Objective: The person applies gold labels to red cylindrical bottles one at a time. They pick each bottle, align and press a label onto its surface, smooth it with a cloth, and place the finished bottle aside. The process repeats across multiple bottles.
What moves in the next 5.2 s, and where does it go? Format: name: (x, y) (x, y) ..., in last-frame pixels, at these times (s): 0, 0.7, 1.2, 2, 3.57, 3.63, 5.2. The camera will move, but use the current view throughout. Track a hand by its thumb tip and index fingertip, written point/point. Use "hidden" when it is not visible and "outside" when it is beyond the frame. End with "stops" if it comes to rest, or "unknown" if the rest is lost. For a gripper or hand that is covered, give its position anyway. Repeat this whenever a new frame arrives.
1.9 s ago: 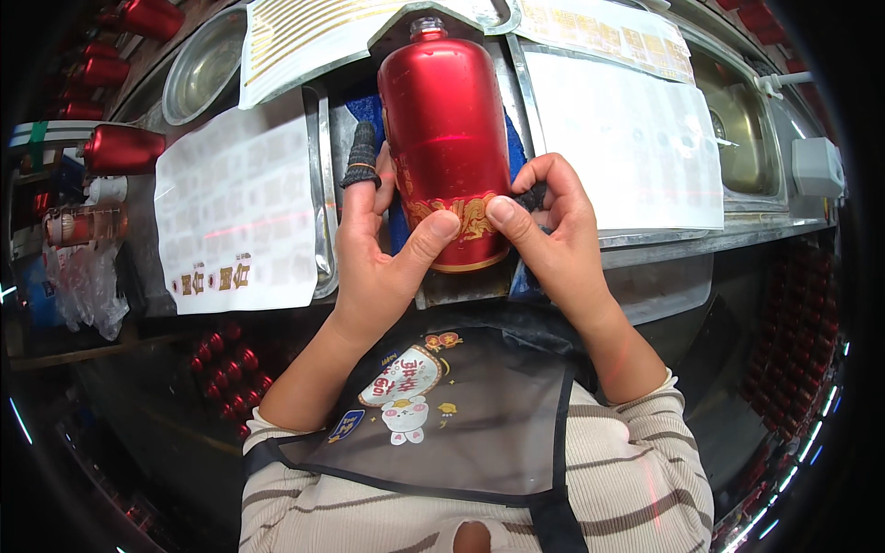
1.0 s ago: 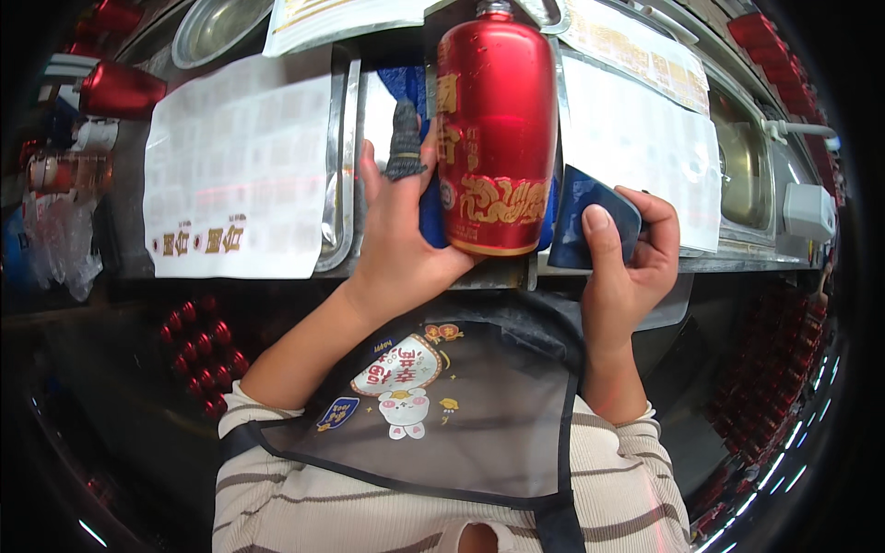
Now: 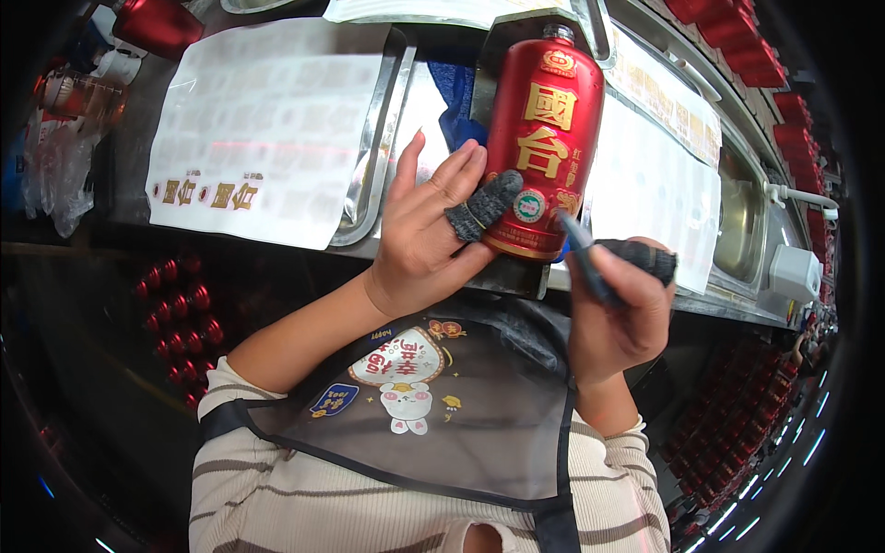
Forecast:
red bottle with gold labels: (543, 142) (541, 141) (537, 146) (565, 145) (319, 467) (318, 469) hidden
dark blue scraper card: (586, 257) (527, 283) (587, 288) hidden hidden (551, 32) (611, 312)
blank white cover sheet: (655, 200) (655, 200) (655, 200) (655, 200) (655, 200) (655, 200) (682, 199)
left hand: (489, 241)/(501, 188) (530, 246)/(569, 159) (511, 252)/(514, 150) (581, 41)/(554, 42) (315, 472)/(319, 476) (312, 471)/(315, 476) (525, 198)/(526, 144)
right hand: (557, 266)/(578, 252) (552, 267)/(563, 247) (562, 286)/(577, 263) (543, 217)/(606, 140) outside outside (609, 248)/(618, 238)

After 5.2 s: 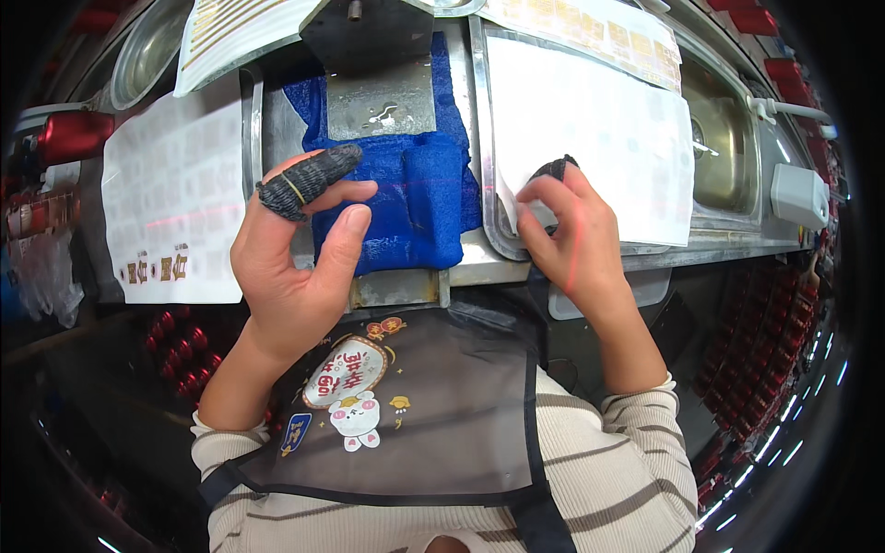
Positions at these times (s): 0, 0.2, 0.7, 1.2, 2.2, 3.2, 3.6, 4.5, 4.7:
plain red bottle: (75, 137) (75, 137) (75, 137) (75, 137) (66, 145) (413, 148) (401, 139) (335, 147) (335, 147)
dark blue scraper card: (539, 281) (576, 252) (624, 239) (697, 332) (637, 201) (471, 231) (524, 158) (628, 11) outside
blank white cover sheet: (592, 138) (598, 134) (657, 151) (723, 293) hidden hidden hidden hidden hidden
left hand: (358, 209)/(338, 158) (339, 219)/(319, 164) (333, 208)/(316, 158) (261, 192)/(254, 153) (60, 116)/(37, 155) (455, 114)/(354, 65) (359, 48)/(293, 34) unknown
right hand: (526, 209)/(535, 196) (579, 185)/(583, 185) (645, 178)/(678, 173) (725, 321)/(727, 323) (663, 132)/(676, 104) (410, 252)/(466, 128) (477, 261)/(494, 131) unknown

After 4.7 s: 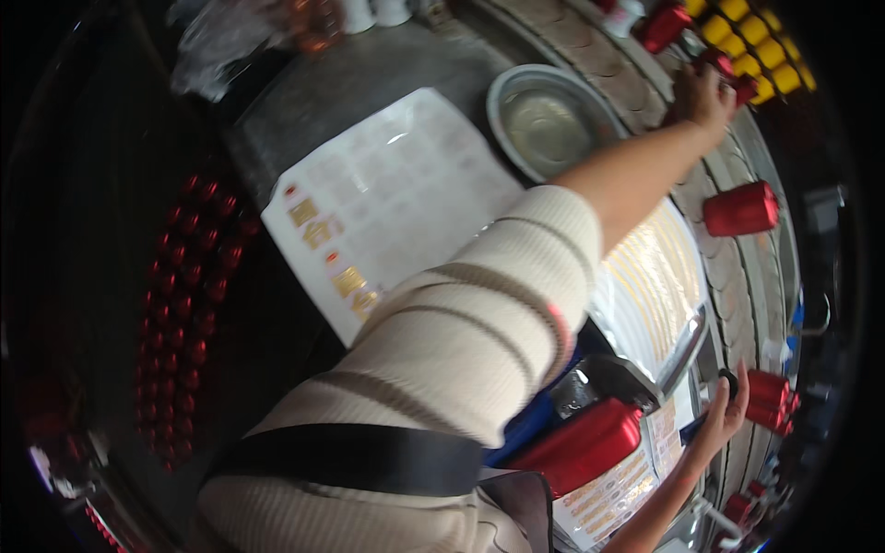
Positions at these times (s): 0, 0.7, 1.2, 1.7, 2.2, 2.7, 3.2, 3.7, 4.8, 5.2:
dark blue scraper card: (693, 430) (627, 431) (603, 463) (599, 465) (580, 468) (568, 467) (606, 422) hidden (486, 505) (488, 501)
thin gold label strip: hidden hidden hidden hidden hidden hidden hidden (516, 461) (497, 453) (500, 440)
left hand: (727, 97)/(712, 82) (631, 49)/(610, 37) outside (610, 6)/outside (622, 24)/(589, 2) (531, 201)/(510, 180) (643, 347)/(679, 335) (498, 442)/(526, 420) (485, 437)/(516, 409) (487, 411)/(514, 377)
right hand: (723, 383)/(738, 364) (657, 395)/(676, 379) (637, 428)/(654, 416) (628, 435)/(645, 420) (614, 432)/(631, 419) (602, 431)/(621, 414) (632, 369)/(653, 338) (543, 489)/(542, 491) (500, 464)/(508, 471) (512, 458)/(516, 465)

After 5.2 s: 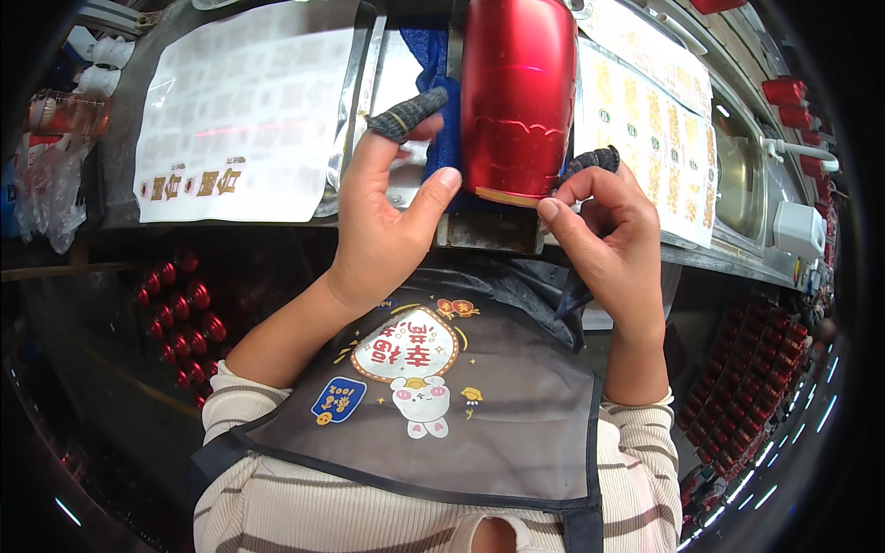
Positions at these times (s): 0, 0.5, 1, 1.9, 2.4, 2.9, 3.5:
dark blue scraper card: (575, 290) (579, 290) (575, 291) (604, 280) (609, 279) (603, 287) (602, 279)
thin gold label strip: (509, 198) (523, 200) (528, 200) (529, 197) (534, 198) (520, 201) (531, 188)
left hand: (452, 175)/(432, 108) (498, 188)/(473, 113) (484, 245)/(464, 216) (498, 197)/(516, 148) (482, 223)/(505, 198) (476, 227)/(477, 169) (513, 200)/(549, 174)
right hand: (547, 205)/(563, 211) (554, 205)/(568, 212) (554, 204)/(570, 207) (569, 209)/(577, 208) stops

